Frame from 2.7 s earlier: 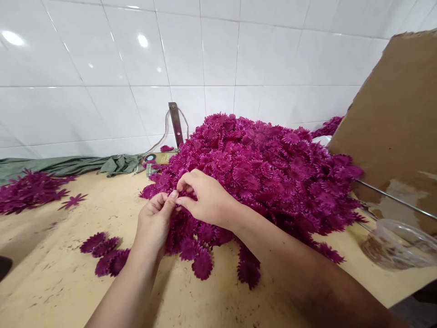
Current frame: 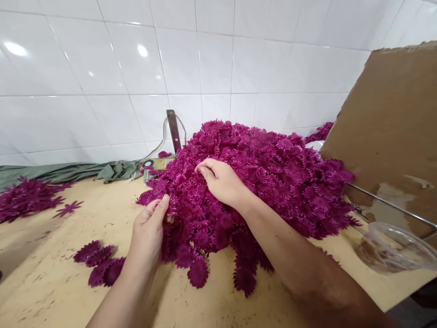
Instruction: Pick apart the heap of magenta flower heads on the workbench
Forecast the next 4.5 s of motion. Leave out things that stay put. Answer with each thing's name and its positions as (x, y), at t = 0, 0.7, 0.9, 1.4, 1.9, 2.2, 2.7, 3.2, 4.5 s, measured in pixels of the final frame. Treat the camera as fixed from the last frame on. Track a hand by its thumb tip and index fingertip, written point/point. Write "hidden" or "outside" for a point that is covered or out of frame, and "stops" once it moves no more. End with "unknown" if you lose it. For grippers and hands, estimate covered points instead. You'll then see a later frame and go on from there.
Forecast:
stack of magenta flower heads: (115, 271) (115, 271) (115, 271) (115, 271) (115, 271) (115, 271) (110, 276) (160, 197) (160, 219)
magenta flower head: (170, 202) (180, 197) (179, 195) (177, 203) hidden hidden hidden hidden hidden
left hand: (174, 197)/(168, 208) (186, 206)/(177, 193) (182, 200)/(176, 198) (184, 203)/(177, 195) (176, 205)/(184, 207) (87, 197)/(109, 194) (70, 211)/(85, 205) (127, 195)/(143, 194) (128, 201)/(123, 202)
right hand: (202, 169)/(196, 175) (182, 189)/(185, 189) (183, 190)/(185, 190) (191, 180)/(194, 186) (185, 192)/(176, 194) (155, 233)/(154, 232) (120, 282)/(114, 268) (155, 196)/(156, 201) (149, 231)/(146, 227)

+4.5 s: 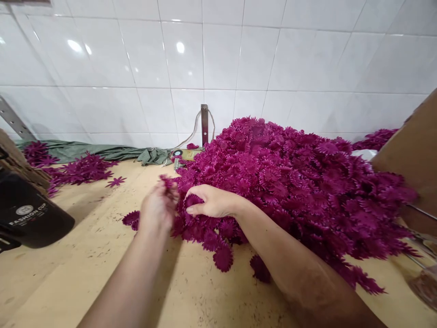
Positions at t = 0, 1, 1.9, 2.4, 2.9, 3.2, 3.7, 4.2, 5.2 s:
stack of magenta flower heads: (193, 202) (198, 188) (196, 189) (201, 182) (200, 180) (190, 200) (195, 184) (190, 190) (192, 195)
left hand: (167, 183)/(164, 182) (199, 183)/(194, 180) (200, 185)/(192, 184) (170, 186)/(167, 177) (208, 186)/(200, 180) (163, 183)/(160, 184) (188, 179)/(187, 178) (187, 181)/(184, 177) (168, 174)/(162, 180)
right hand: (183, 211)/(181, 207) (190, 181)/(191, 191) (188, 181)/(193, 196) (195, 185)/(195, 189) (193, 172)/(197, 193) (178, 210)/(178, 207) (189, 180)/(196, 195) (182, 197)/(183, 198) (181, 205)/(184, 205)

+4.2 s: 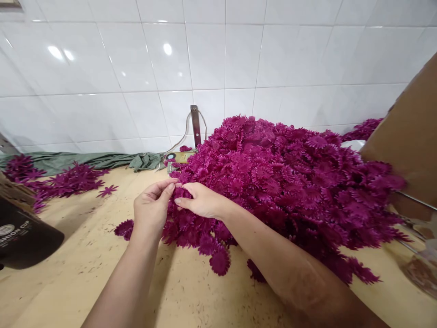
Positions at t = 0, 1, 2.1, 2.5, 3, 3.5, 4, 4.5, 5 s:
stack of magenta flower heads: (182, 194) (184, 199) (194, 185) (195, 190) (192, 192) (184, 190) (195, 183) (192, 185) (191, 189)
left hand: (178, 185)/(175, 181) (158, 179)/(152, 185) (189, 187)/(191, 182) (194, 189)/(190, 182) (164, 189)/(159, 182) (189, 187)/(183, 188) (166, 188)/(164, 181) (194, 188)/(189, 178) (195, 190)/(191, 181)
right hand: (174, 202)/(176, 203) (174, 210)/(177, 210) (191, 179)/(196, 193) (187, 180)/(185, 193) (187, 198)/(189, 202) (177, 192)/(183, 201) (188, 186)/(185, 192) (188, 181)/(190, 190) (185, 181)/(191, 195)

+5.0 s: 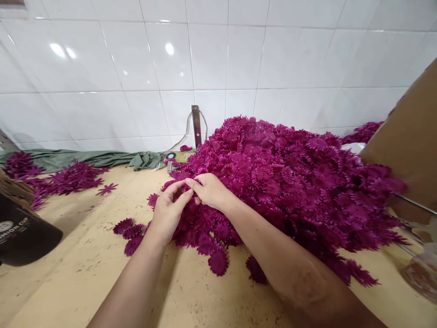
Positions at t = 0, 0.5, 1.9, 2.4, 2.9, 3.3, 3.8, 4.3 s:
left hand: (195, 190)/(190, 181) (158, 190)/(152, 181) (189, 185)/(186, 179) (192, 191)/(194, 178) (182, 190)/(184, 185) (185, 187)/(186, 184) (175, 183)/(172, 189) (170, 185)/(171, 182)
right hand: (184, 181)/(190, 194) (179, 200)/(176, 201) (185, 188)/(190, 197) (187, 185)/(180, 187) (180, 195)/(183, 200) (185, 186)/(186, 192) (179, 196)/(177, 186) (189, 186)/(190, 191)

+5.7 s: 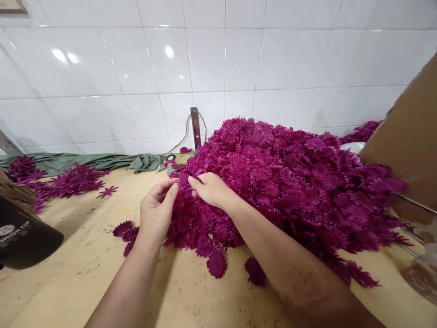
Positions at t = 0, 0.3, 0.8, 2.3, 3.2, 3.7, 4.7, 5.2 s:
stack of magenta flower heads: (193, 184) (189, 189) (186, 198) (188, 188) (182, 189) (188, 184) stops
left hand: (181, 185)/(179, 182) (193, 190)/(188, 185) (158, 189)/(155, 187) (191, 192)/(186, 192) (165, 183)/(160, 188) (177, 183)/(174, 182) (159, 191)/(150, 186) (191, 188)/(184, 185)
right hand: (187, 180)/(195, 196) (181, 180)/(186, 198) (176, 206)/(184, 214) (182, 183)/(193, 194) (174, 197)/(175, 199) (181, 187)/(196, 195) (184, 183)/(183, 184) (182, 184)/(200, 190)

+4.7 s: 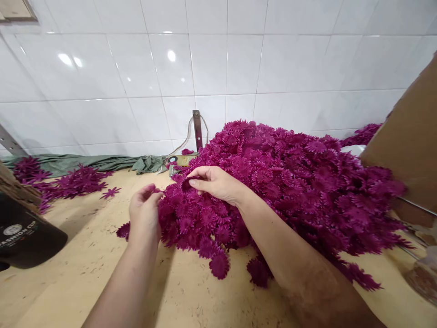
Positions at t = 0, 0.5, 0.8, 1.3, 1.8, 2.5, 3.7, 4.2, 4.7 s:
left hand: (162, 192)/(153, 187) (194, 189)/(187, 186) (186, 188)/(180, 191) (164, 193)/(155, 186) (195, 190)/(188, 188) (165, 194)/(157, 187) (186, 188)/(180, 192) (160, 191)/(152, 190) (185, 188)/(183, 186)
right hand: (187, 184)/(186, 185) (185, 185)/(202, 191) (179, 188)/(188, 197) (185, 188)/(186, 187) (185, 177)/(202, 187) (184, 186)/(186, 184) (175, 188)/(189, 190) (184, 181)/(187, 180) (183, 186)/(201, 191)

